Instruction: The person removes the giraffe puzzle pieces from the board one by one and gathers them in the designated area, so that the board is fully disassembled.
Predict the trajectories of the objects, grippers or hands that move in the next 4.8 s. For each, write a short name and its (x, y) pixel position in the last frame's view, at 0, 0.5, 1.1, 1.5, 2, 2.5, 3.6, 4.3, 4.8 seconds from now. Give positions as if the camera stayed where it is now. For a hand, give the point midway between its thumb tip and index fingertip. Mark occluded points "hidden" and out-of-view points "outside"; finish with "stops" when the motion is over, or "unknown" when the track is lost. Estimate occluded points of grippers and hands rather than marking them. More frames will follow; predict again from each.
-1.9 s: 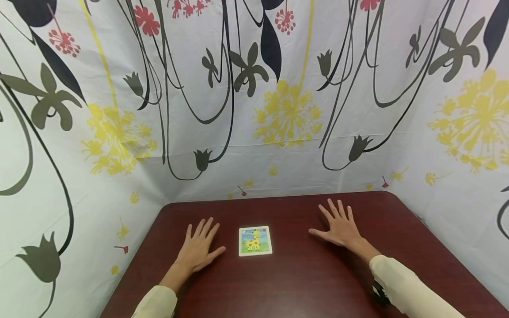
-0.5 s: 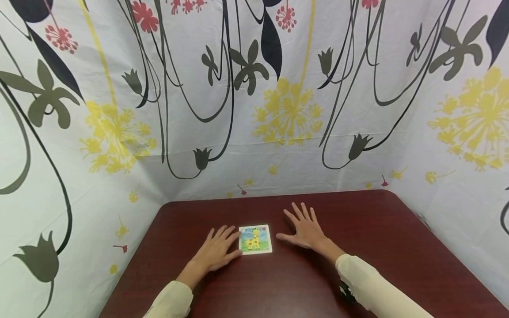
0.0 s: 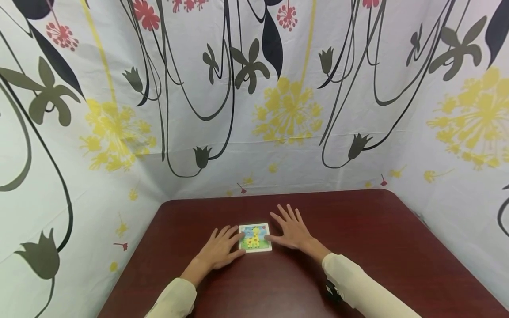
right hand: (273, 225) (266, 227) (260, 228) (257, 229) (254, 229) (253, 232) (253, 231) (253, 228) (256, 224)

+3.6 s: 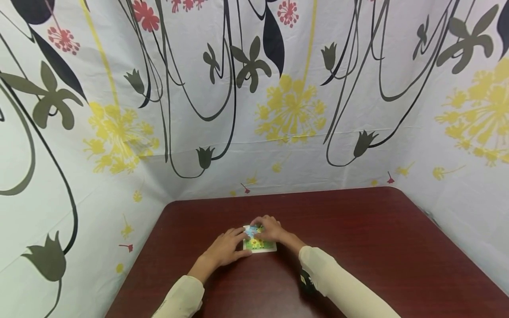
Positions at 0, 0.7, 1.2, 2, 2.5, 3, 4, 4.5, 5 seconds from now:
light blue sky corner puzzle piece: (251, 231) (250, 230) (253, 229) (276, 220) (278, 221) stops
right hand: (257, 231) (257, 228) (260, 224) (283, 216) (286, 218) (287, 217) (266, 227) (260, 231) (259, 231)

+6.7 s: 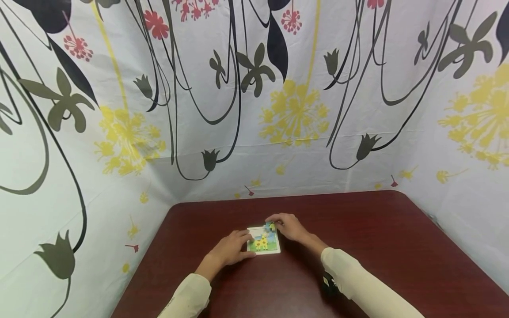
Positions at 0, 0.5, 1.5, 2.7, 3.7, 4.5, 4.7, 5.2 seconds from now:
blue and yellow giraffe head puzzle piece: (270, 226) (283, 222) (294, 222) hidden (295, 222) stops
blue corner puzzle piece with red mark: (271, 231) (271, 231) (271, 231) (271, 231) (270, 231) (269, 229) (270, 228) (283, 222)
right hand: (275, 223) (289, 218) (301, 219) (286, 224) (272, 233) (272, 228) (273, 226) (288, 217)

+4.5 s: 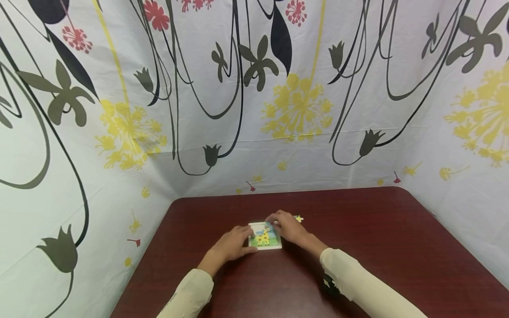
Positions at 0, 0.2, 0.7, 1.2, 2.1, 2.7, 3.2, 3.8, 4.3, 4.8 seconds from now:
blue corner puzzle piece with red mark: (271, 225) (272, 225) (285, 218) (300, 215) (308, 218) stops
right hand: (273, 224) (275, 222) (290, 213) (305, 210) (314, 214) (313, 214) (304, 216) (284, 223) (269, 227) (262, 233)

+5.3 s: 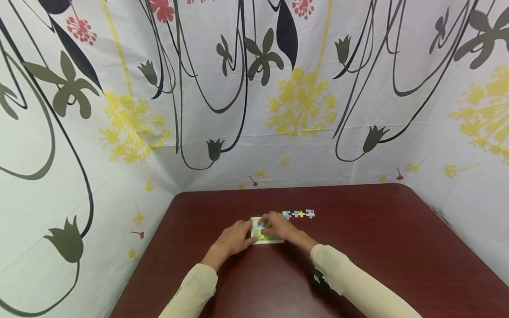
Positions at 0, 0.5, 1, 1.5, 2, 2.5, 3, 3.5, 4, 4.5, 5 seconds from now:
blue, green and yellow edge puzzle piece: (259, 229) (260, 227) (266, 223) (281, 219) (288, 222) (290, 223) hidden hidden hidden hidden hidden
right hand: (265, 229) (265, 226) (273, 220) (289, 216) (295, 218) (296, 219) (286, 220) (276, 224) (271, 227) (271, 225) (272, 222)

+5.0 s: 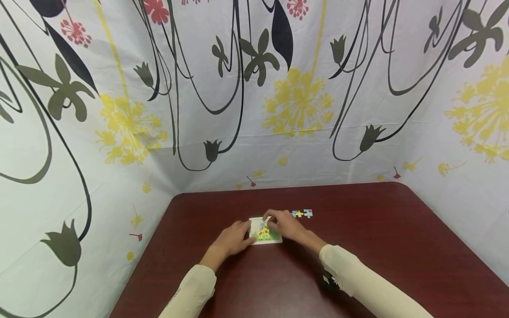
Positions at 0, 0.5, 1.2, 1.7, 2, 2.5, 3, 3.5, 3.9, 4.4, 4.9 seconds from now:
yellow giraffe body puzzle piece: (267, 224) (273, 221) (292, 220) (301, 224) stops
right hand: (270, 222) (278, 215) (297, 213) (305, 216) (306, 216) (297, 218) (284, 226) (275, 231) (272, 235) stops

